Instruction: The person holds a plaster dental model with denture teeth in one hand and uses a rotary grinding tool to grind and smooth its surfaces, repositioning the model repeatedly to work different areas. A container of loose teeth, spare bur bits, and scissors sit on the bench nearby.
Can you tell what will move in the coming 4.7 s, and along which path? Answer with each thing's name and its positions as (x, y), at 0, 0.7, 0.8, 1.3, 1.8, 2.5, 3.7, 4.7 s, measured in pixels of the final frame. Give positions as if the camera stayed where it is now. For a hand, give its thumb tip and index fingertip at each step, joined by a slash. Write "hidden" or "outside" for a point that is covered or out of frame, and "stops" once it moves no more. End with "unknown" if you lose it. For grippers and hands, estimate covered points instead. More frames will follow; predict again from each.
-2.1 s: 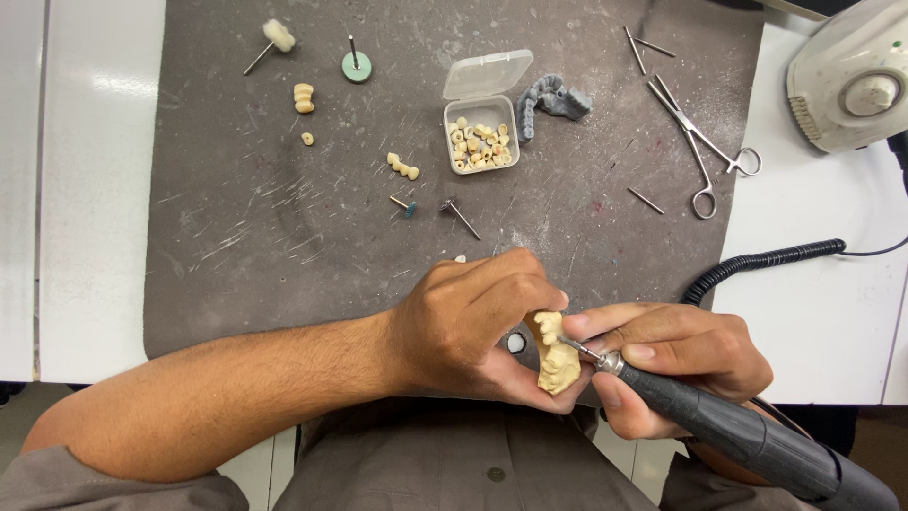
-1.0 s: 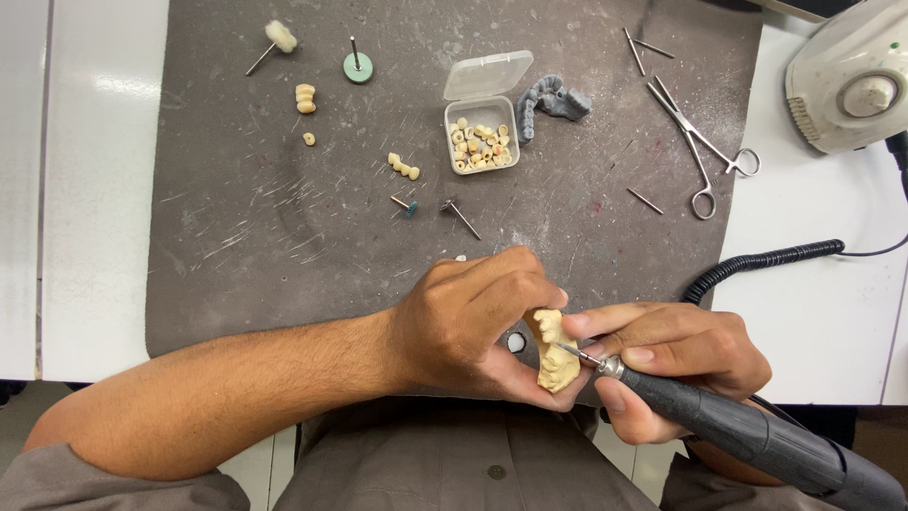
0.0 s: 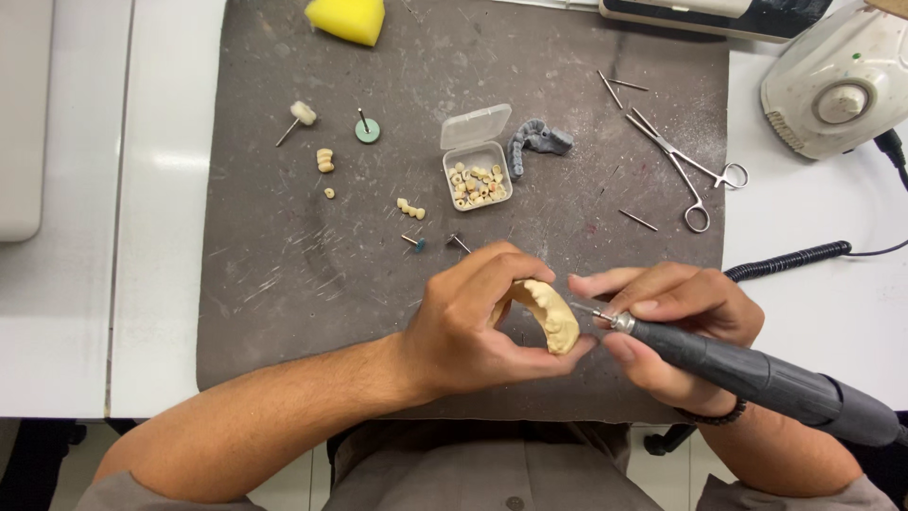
cream plaster dental model: (552, 314) (562, 320) (563, 322) (564, 334) (565, 336) stops
dark gray rotary grinding handpiece: (748, 373) (763, 378) (767, 377) (770, 379) (769, 381) (767, 380) stops
left hand: (581, 341)/(545, 274) (595, 344)/(562, 281) (595, 352)/(564, 281) (598, 357)/(564, 288) (599, 358)/(567, 295) (598, 354)/(567, 295) (597, 359)/(567, 297) (594, 358)/(561, 300)
right hand: (617, 335)/(647, 308) (617, 344)/(639, 312) (623, 345)/(644, 315) (622, 350)/(643, 320) (616, 351)/(641, 322) stops

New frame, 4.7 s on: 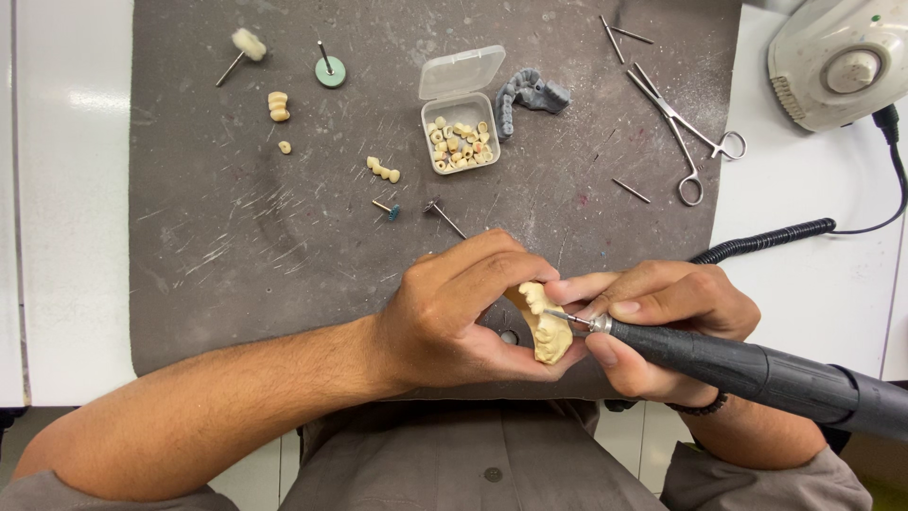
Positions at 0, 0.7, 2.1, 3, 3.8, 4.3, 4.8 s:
dark gray rotary grinding handpiece: (753, 373) (753, 374) (728, 407) stops
right hand: (598, 337)/(628, 303) (597, 336)/(627, 302) (597, 369)/(633, 332) (588, 360)/(629, 325) stops

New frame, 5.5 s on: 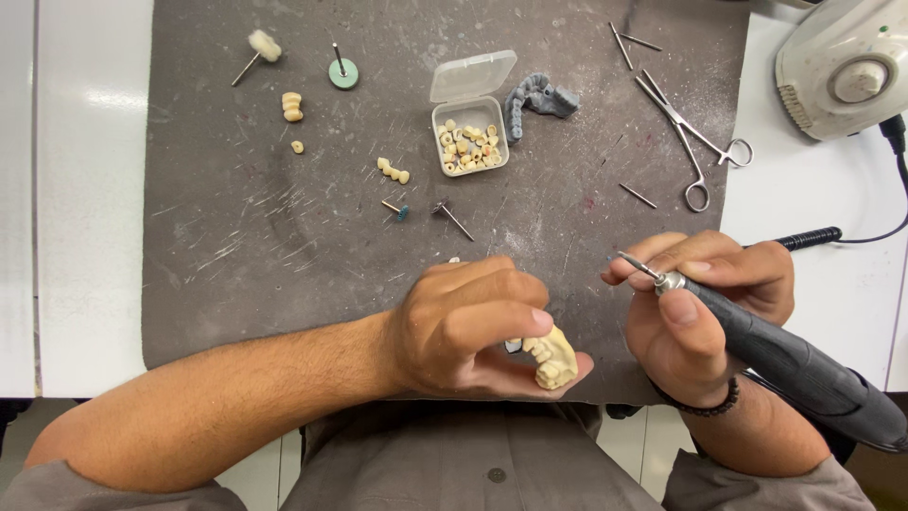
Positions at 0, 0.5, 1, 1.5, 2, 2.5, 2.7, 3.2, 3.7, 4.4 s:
cream plaster dental model: (552, 356) (549, 376) (545, 380) (516, 412) (514, 406) (514, 406) (513, 407) (511, 408) stops
dark gray rotary grinding handpiece: (779, 358) (765, 354) (757, 372) (749, 418) (725, 429) (720, 423) (718, 424) (715, 427) stops
left hand: (586, 376)/(541, 311) (580, 400)/(538, 348) (577, 393)/(542, 337) (527, 451)/(583, 331) (535, 452)/(598, 315) (519, 467)/(599, 321) (525, 471)/(602, 324) (523, 466)/(596, 325) (520, 466)/(601, 327) (523, 464)/(598, 333)
right hand: (679, 293)/(703, 273) (665, 297)/(695, 268) (651, 325)/(683, 289) (625, 407)/(654, 364) (592, 409)/(621, 373) (582, 403)/(620, 371) (585, 410)/(624, 378) (579, 413)/(617, 379) (581, 416)/(619, 381) (588, 418)/(619, 385)

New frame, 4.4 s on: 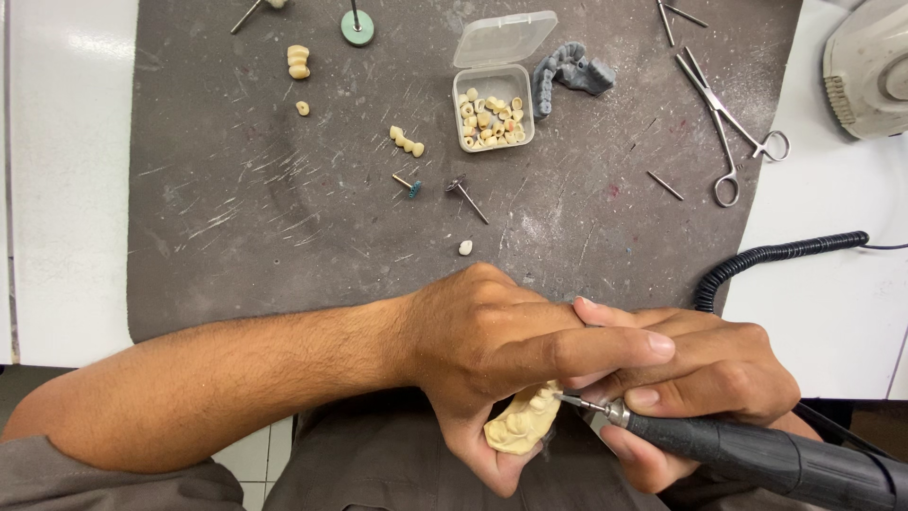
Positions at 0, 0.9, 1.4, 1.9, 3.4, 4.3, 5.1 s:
cream plaster dental model: (526, 420) (528, 418) (527, 419) (530, 420) (525, 423) (528, 426) (554, 378)
left hand: (536, 471)/(637, 343) (540, 476)/(629, 340) (533, 470)/(631, 339) (536, 468)/(630, 344) (532, 470)/(626, 346) (543, 460)/(627, 343) (581, 372)/(606, 274)
right hand: (609, 427)/(647, 396) (604, 419)/(648, 390) (608, 423)/(650, 398) (615, 417)/(656, 393) (601, 430)/(640, 398) (614, 430)/(657, 402) (620, 395)/(662, 370)

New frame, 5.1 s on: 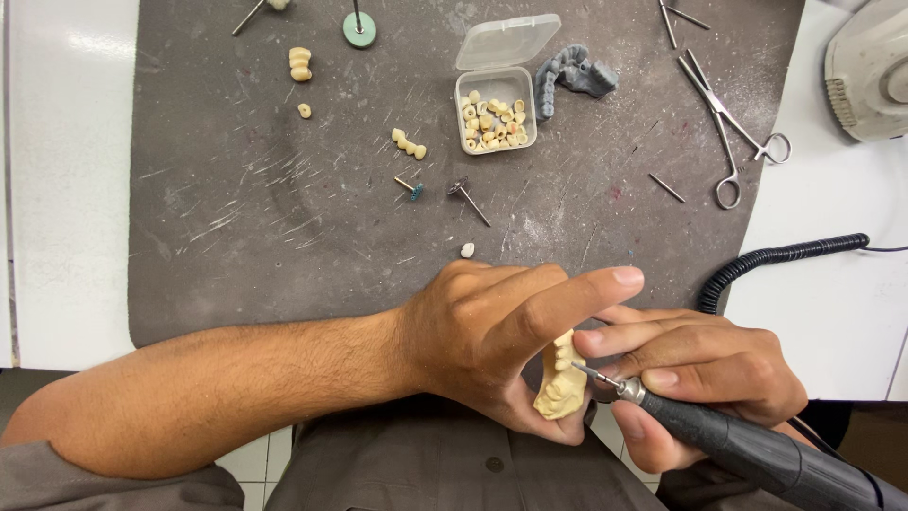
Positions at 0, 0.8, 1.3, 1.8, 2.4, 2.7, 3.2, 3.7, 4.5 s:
left hand: (588, 371)/(616, 273) (590, 368)/(622, 282) (589, 369)/(620, 284) (596, 374)/(623, 284) (587, 371)/(624, 285) (586, 372)/(622, 287) stops

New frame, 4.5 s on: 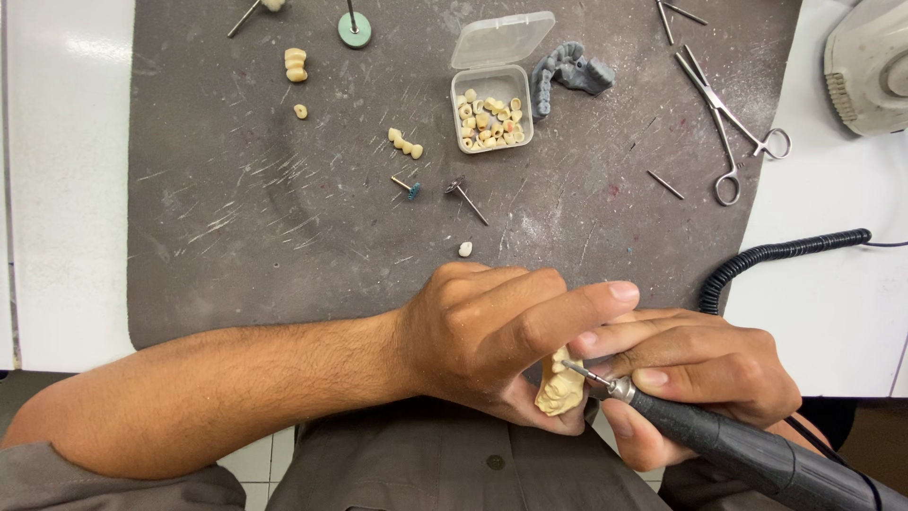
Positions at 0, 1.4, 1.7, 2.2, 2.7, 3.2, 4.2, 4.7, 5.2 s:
cream plaster dental model: (562, 382) (558, 390) (557, 390) (558, 391) (559, 390) (560, 392) (552, 224) (548, 274) (557, 262)
dark gray rotary grinding handpiece: (746, 449) (750, 449) (747, 448) (747, 449) (751, 450) (789, 382) (736, 317) (759, 384) (741, 375)
left hand: (585, 369)/(620, 285) (584, 384)/(620, 296) (582, 388)/(623, 298) (584, 389)/(621, 299) (588, 388)/(624, 301) (584, 399)/(588, 327) (561, 265)/(557, 188) (556, 305)/(564, 239) (578, 285)/(551, 231)
right hand: (614, 397)/(661, 372) (616, 400)/(660, 372) (610, 399)/(657, 368) (610, 402)/(656, 372) (624, 407)/(664, 377) (687, 308)/(721, 283) (598, 258)/(627, 235) (604, 304)/(637, 284) (599, 288)/(634, 271)

